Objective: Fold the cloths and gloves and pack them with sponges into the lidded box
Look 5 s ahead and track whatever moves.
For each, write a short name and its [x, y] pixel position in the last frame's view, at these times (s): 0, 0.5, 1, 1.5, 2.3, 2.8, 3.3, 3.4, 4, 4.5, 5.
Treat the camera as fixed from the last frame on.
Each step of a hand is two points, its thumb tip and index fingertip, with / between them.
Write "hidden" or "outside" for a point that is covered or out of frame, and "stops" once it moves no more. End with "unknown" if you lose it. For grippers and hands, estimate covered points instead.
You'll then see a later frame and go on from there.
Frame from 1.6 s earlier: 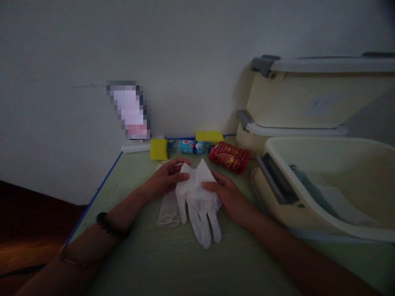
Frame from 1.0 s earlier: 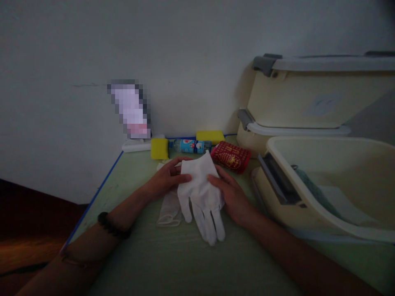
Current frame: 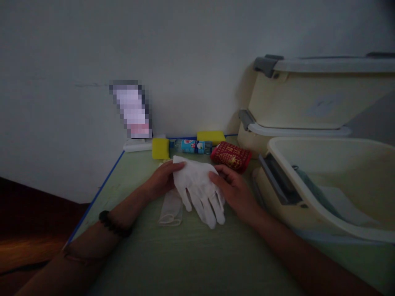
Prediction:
white fabric glove: [197, 186] [198, 185] [195, 192] [195, 191] [196, 194] [200, 182] [198, 176] [195, 181] [203, 180] [198, 185] [198, 182]
left hand: [187, 166]/[190, 165] [187, 170]/[191, 177] [197, 200]/[196, 192] [198, 195]/[193, 184] [199, 200]/[197, 195] [192, 174]/[182, 177] [188, 177]/[178, 170] [190, 179]/[182, 169] [193, 180]/[196, 179] [195, 181]/[187, 179] [198, 184]/[185, 183]
right hand: [208, 173]/[207, 173] [209, 175]/[209, 165] [196, 197]/[200, 197] [193, 203]/[201, 191] [195, 201]/[194, 191] [211, 172]/[208, 172] [213, 173]/[211, 174] [206, 184]/[201, 184] [211, 176]/[209, 174] [202, 188]/[201, 189] [206, 185]/[213, 183]

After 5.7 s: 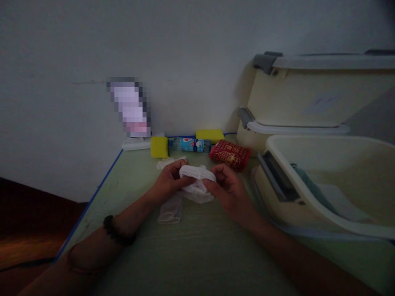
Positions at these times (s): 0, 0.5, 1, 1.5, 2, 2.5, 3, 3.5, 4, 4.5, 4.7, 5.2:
white fabric glove: [197, 178] [197, 176] [192, 180] [186, 182] [198, 177] [189, 182] [191, 185] [194, 181] [194, 172] [193, 180] [197, 178] [201, 177]
left hand: [195, 180]/[186, 177] [192, 176]/[194, 171] [188, 178]/[180, 178] [189, 178]/[180, 172] [192, 186]/[194, 177] [194, 181]/[185, 179] [197, 185]/[192, 179] [184, 171]/[182, 175] [188, 168]/[178, 162] [187, 175]/[187, 169] [200, 205]/[199, 164] [192, 171]/[188, 166]
right hand: [204, 182]/[210, 178] [210, 175]/[217, 169] [201, 196]/[202, 191] [193, 200]/[189, 193] [210, 177]/[208, 171] [203, 182]/[201, 170] [203, 181]/[199, 179] [208, 178]/[205, 165] [221, 165]/[212, 171] [199, 186]/[203, 183] [199, 184]/[206, 188] [209, 176]/[215, 191]

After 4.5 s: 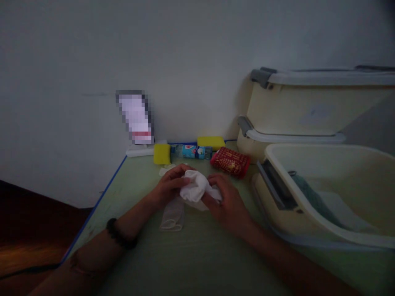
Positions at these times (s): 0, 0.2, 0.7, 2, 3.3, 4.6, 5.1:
white fabric glove: [196, 187] [199, 185] [203, 184] [202, 183] [202, 188] [197, 186] [202, 178]
left hand: [190, 182]/[190, 176] [202, 212]/[201, 171] [194, 178]/[190, 173] [189, 171]/[186, 168] [194, 182]/[190, 179] [186, 167]/[181, 149] [190, 180]/[182, 148]
right hand: [201, 193]/[205, 190] [201, 191]/[208, 195] [211, 183]/[216, 198] [207, 191]/[202, 196] [217, 190]/[210, 186] [220, 175]/[213, 174] [214, 182]/[217, 164]

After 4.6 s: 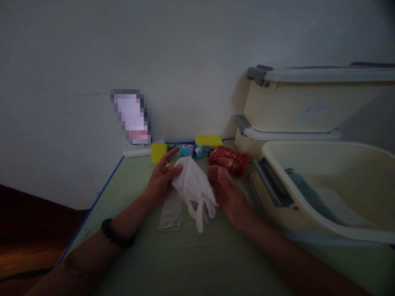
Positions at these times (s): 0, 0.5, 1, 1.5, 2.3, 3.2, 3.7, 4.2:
white fabric glove: [194, 186] [199, 178] [190, 189] [190, 188] [198, 175] [189, 188] [191, 188] [195, 186]
left hand: [183, 167]/[178, 149] [187, 180]/[178, 148] [180, 164]/[179, 174] [178, 163]/[175, 175] [178, 165]/[175, 153] [175, 170]/[171, 147] [185, 173]/[180, 154] [178, 152]/[167, 127]
right hand: [216, 174]/[210, 173] [210, 181]/[214, 163] [212, 177]/[202, 182] [185, 224]/[196, 192] [222, 174]/[221, 178] [208, 187]/[215, 201] [195, 197]/[206, 165] [204, 195]/[193, 182]

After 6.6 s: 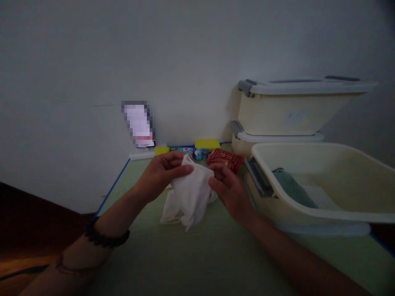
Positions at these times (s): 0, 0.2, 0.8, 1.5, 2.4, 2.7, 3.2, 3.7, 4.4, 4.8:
white fabric glove: [192, 189] [191, 194] [173, 187] [193, 176] [198, 188] [205, 185] [187, 189] [186, 186] [182, 172] [179, 161]
left hand: [193, 171]/[191, 162] [192, 177]/[190, 164] [181, 167]/[180, 162] [193, 188]/[191, 153] [183, 208]/[191, 158] [177, 212]/[197, 182] [180, 162]/[181, 162] [189, 174]/[191, 170] [178, 152]/[179, 151] [175, 147]/[176, 147]
right hand: [208, 181]/[209, 174] [211, 179]/[212, 175] [212, 179]/[209, 187] [202, 184]/[198, 173] [207, 178]/[205, 172] [209, 178]/[204, 176] [190, 206]/[187, 203] [201, 189]/[192, 212] [196, 195]/[194, 212] [194, 195]/[188, 192]

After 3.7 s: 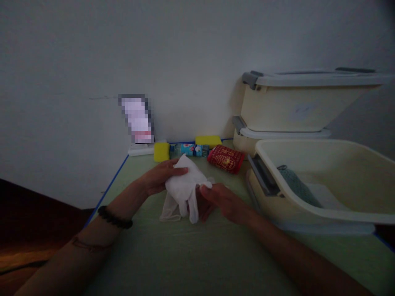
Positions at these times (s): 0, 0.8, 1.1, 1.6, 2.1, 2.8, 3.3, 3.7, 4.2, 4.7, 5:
white fabric glove: [186, 183] [183, 169] [179, 157] [181, 165] [168, 160] [195, 182] [191, 188] [198, 187] [203, 189] [211, 186] [211, 189]
left hand: [190, 170]/[191, 167] [178, 148]/[179, 146] [175, 142]/[176, 143] [179, 144]/[182, 146] [162, 135]/[162, 134] [187, 161]/[192, 164] [190, 179]/[195, 172] [194, 169]/[197, 177] [194, 164]/[197, 167] [206, 208]/[215, 182] [201, 220]/[213, 192]
right hand: [203, 186]/[193, 210] [197, 193]/[194, 209] [195, 192]/[188, 189] [190, 199]/[192, 189] [190, 203]/[189, 202] [207, 187]/[206, 190] unknown

